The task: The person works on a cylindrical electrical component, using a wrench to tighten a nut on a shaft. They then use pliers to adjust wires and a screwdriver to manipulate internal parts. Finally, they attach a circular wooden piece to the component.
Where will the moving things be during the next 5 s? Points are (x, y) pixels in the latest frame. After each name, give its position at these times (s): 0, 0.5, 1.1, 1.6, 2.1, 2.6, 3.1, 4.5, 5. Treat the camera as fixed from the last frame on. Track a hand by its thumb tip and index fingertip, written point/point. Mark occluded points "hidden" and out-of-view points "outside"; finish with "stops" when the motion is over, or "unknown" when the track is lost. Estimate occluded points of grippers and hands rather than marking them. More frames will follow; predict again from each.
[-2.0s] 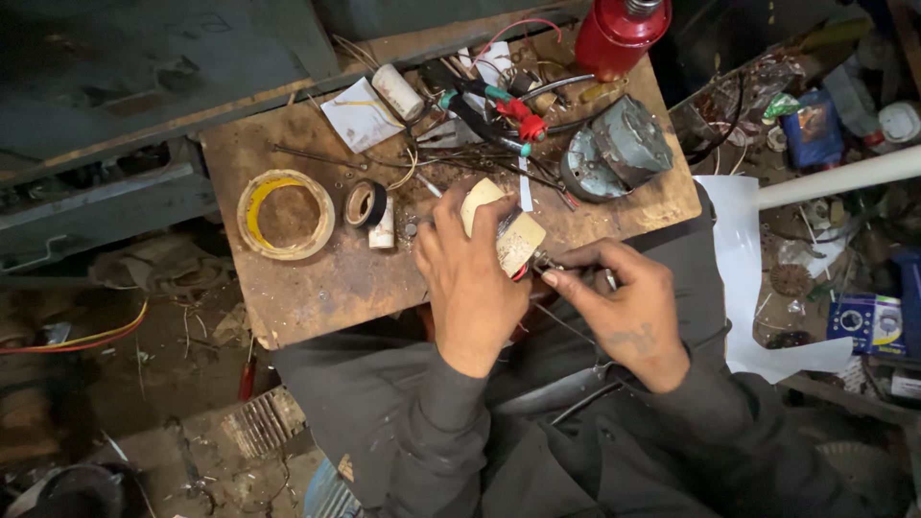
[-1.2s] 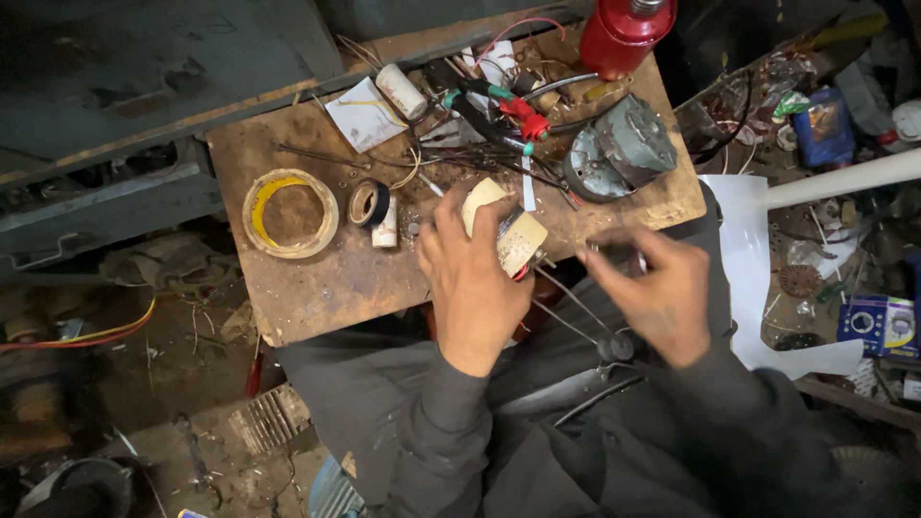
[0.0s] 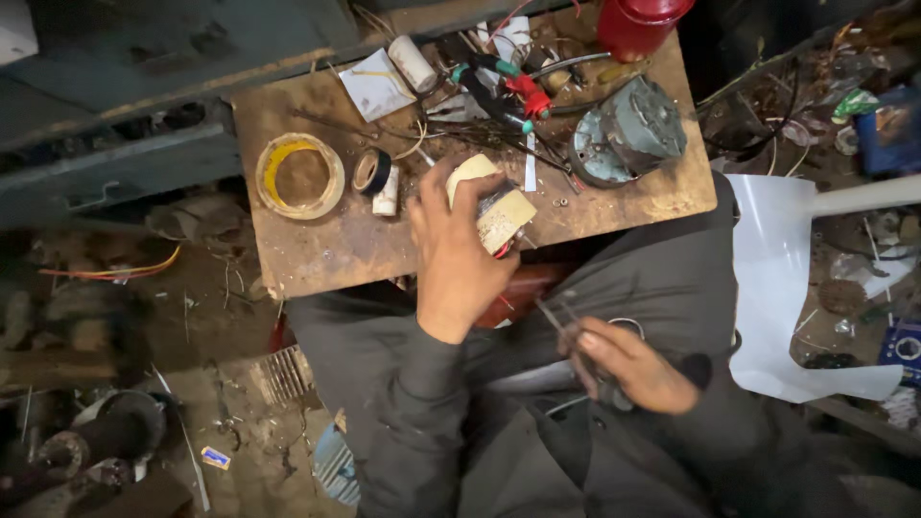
cream cylindrical motor with red wires: (489, 203) (477, 216) (466, 207) (468, 209) (473, 206) (474, 206) (481, 197) (487, 191) (491, 189)
small silver open-ended wrench: (563, 329) (567, 319) (575, 302) (547, 210) (539, 220) (536, 214) hidden (548, 270) (579, 233)
left hand: (509, 249)/(495, 178) (492, 264)/(471, 186) (502, 241)/(457, 183) (501, 240)/(464, 184) (496, 244)/(470, 183) (497, 245)/(473, 181) (509, 233)/(479, 171) (521, 236)/(529, 210) (517, 233)/(533, 208)
right hand: (583, 336)/(561, 353) (495, 123)/(555, 63) (564, 304)/(556, 267) (569, 200)/(568, 192) (565, 205)/(566, 200) (569, 190)/(558, 182) (518, 278)/(486, 264) (557, 268)/(549, 258) (585, 237)/(583, 226)

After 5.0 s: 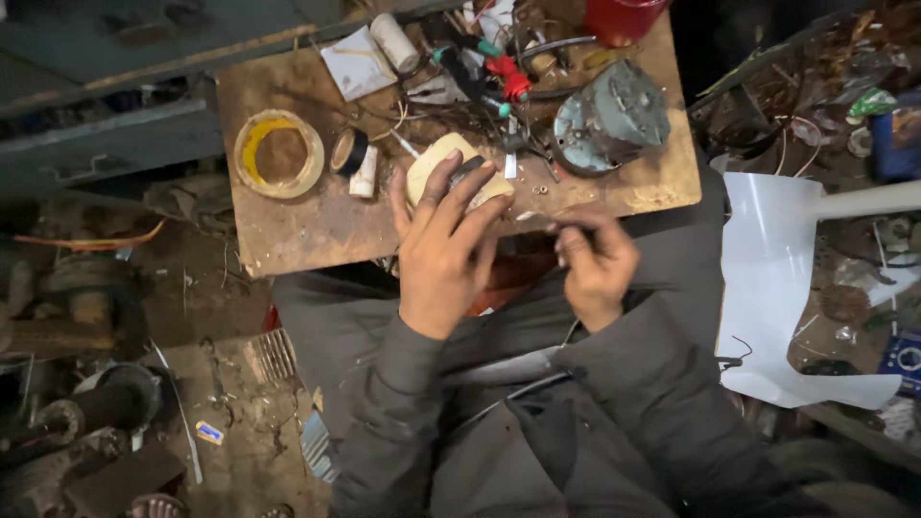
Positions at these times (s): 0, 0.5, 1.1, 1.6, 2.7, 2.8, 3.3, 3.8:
small silver open-ended wrench: (558, 227) (579, 223) (569, 217) (567, 215) (566, 219) stops
left hand: (487, 224)/(501, 198) (492, 228)/(503, 211) (498, 227)/(495, 210) (499, 230)/(509, 210) (498, 233)/(515, 209) (500, 226)/(491, 235) (499, 230)/(494, 230) (497, 232)/(513, 209)
right hand: (564, 232)/(562, 220) (581, 230)/(583, 217) (576, 229)/(576, 212) (575, 228)/(574, 212) (571, 230)/(569, 214) stops

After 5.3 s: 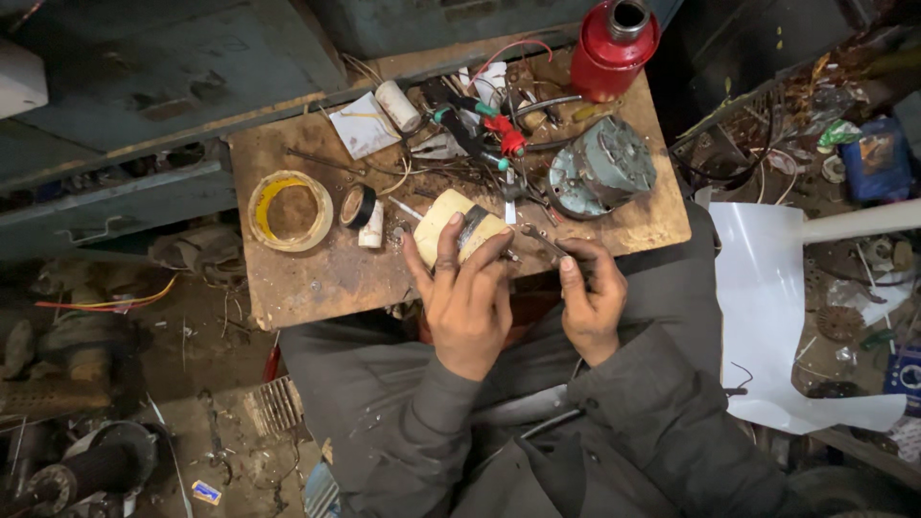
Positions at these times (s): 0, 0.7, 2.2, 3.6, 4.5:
small silver open-ended wrench: (555, 248) (566, 230) stops
left hand: (501, 265)/(502, 273) (505, 264)/(496, 283) (498, 273)/(519, 262) (464, 235)/(431, 201) (462, 252)/(372, 208)
right hand: (566, 260)/(564, 246) (578, 245)/(573, 227) (578, 268)/(575, 256) (510, 248)/(523, 244) (517, 256)/(522, 248)

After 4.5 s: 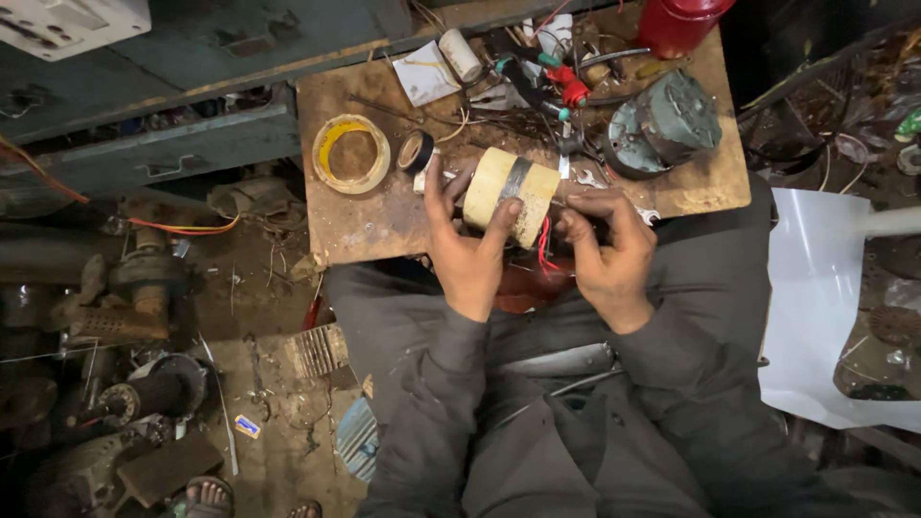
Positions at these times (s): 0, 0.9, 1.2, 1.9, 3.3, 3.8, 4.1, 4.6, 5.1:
long thin metal bolt: hidden hidden hidden hidden (484, 253) (490, 249) (515, 254) (524, 249) (559, 166)
left hand: (518, 204)/(433, 155) (457, 165)/(441, 191) (449, 168)/(451, 180) (450, 165)/(441, 175) (426, 244)/(411, 235) (455, 244)/(438, 232) (486, 251)/(474, 243) (505, 250)/(491, 228) (546, 254)/(464, 228)
right hand: (572, 213)/(578, 206) (557, 189)/(565, 174) (554, 187)/(560, 177) (554, 206)/(560, 189) (540, 267)/(547, 249) (549, 258)/(549, 241) (570, 244)/(560, 255) (579, 245)/(575, 242) (582, 188)/(588, 176)

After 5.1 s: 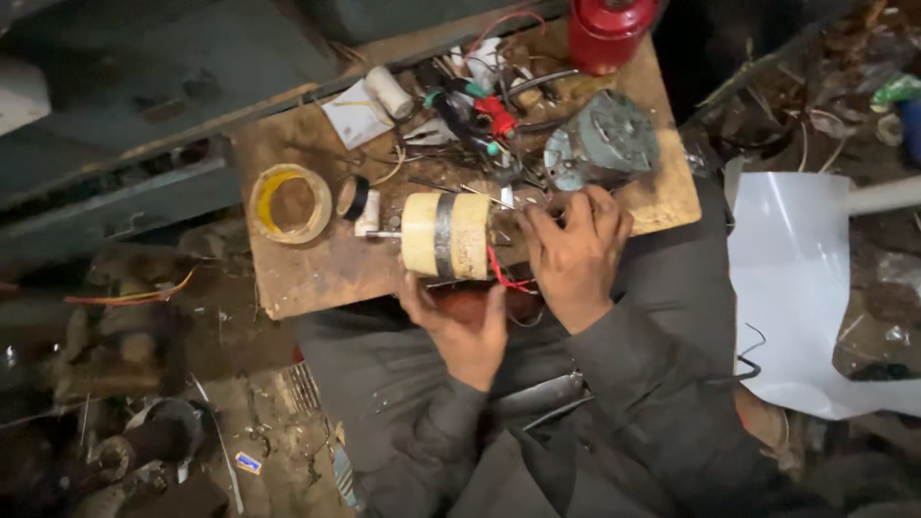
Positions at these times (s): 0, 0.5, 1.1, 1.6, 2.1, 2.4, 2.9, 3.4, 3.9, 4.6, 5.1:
cream cylindrical motor with red wires: (446, 236) (438, 235) (439, 222) (441, 226) (457, 222) (458, 220) (455, 215) (450, 225) (459, 228) stops
small silver open-ended wrench: (558, 223) (553, 221) (553, 226) (559, 228) (579, 241) (531, 235) (533, 223) (505, 225) (499, 272) (528, 256) (548, 246)
long thin metal bolt: (497, 200) (500, 221) hidden hidden hidden hidden hidden hidden hidden hidden hidden
left hand: (497, 287)/(404, 275) (472, 279)/(363, 260) (473, 251)/(399, 190) (485, 262)/(473, 226) (517, 272)/(485, 227) (512, 271)/(486, 227) (513, 289)/(482, 223) (460, 211)/(453, 185) (471, 195)/(460, 173) stops
right hand: (522, 220)/(527, 207) (554, 229)/(568, 213) (568, 245)/(566, 221) (575, 251)/(584, 226) (613, 249)/(606, 235) (555, 227)/(548, 218) (551, 217)/(554, 196) (497, 228)/(503, 206) (487, 326)/(474, 311) (477, 303)/(483, 289) (567, 258)/(556, 251)

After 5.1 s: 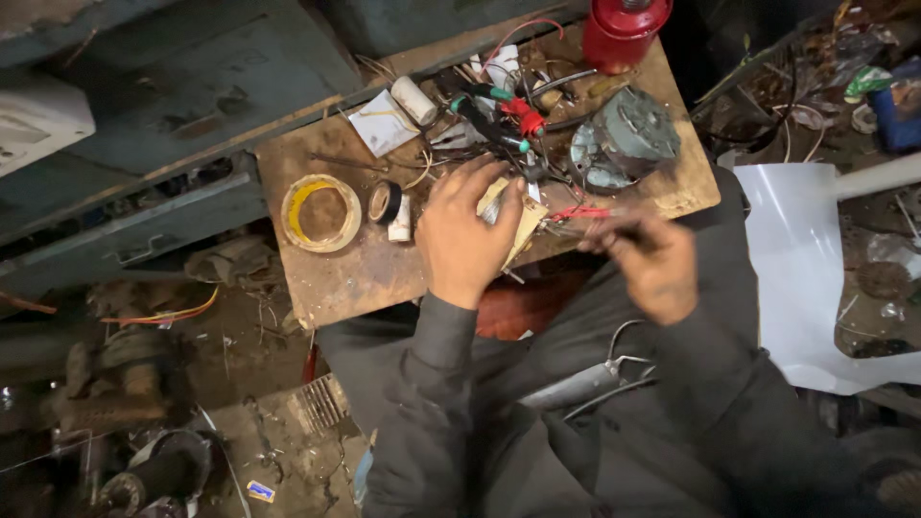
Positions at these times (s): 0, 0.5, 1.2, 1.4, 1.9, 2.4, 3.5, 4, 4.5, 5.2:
cream cylindrical motor with red wires: (505, 217) (505, 213) (504, 214) (504, 214) (500, 220) (498, 219) (497, 199) (497, 197) (499, 201) (498, 205)
small silver open-ended wrench: (578, 235) (526, 263) (674, 207) (742, 165) (672, 174) stops
left hand: (517, 183)/(503, 165) (516, 180)/(499, 155) (515, 181)/(495, 156) (515, 183)/(498, 157) (512, 184)/(495, 162) (508, 182)/(494, 161) (501, 170)/(483, 153) (502, 172)/(484, 151) (504, 175)/(485, 154) (497, 180)/(482, 157)
right hand: (602, 244)/(592, 236) (508, 326)/(490, 313) (688, 263)/(666, 255) (733, 229)/(723, 200) (653, 210)/(698, 173) (554, 245)/(552, 241) (582, 208)/(567, 186) (573, 207)/(566, 195) (558, 211)/(559, 202) (584, 203)/(583, 198)

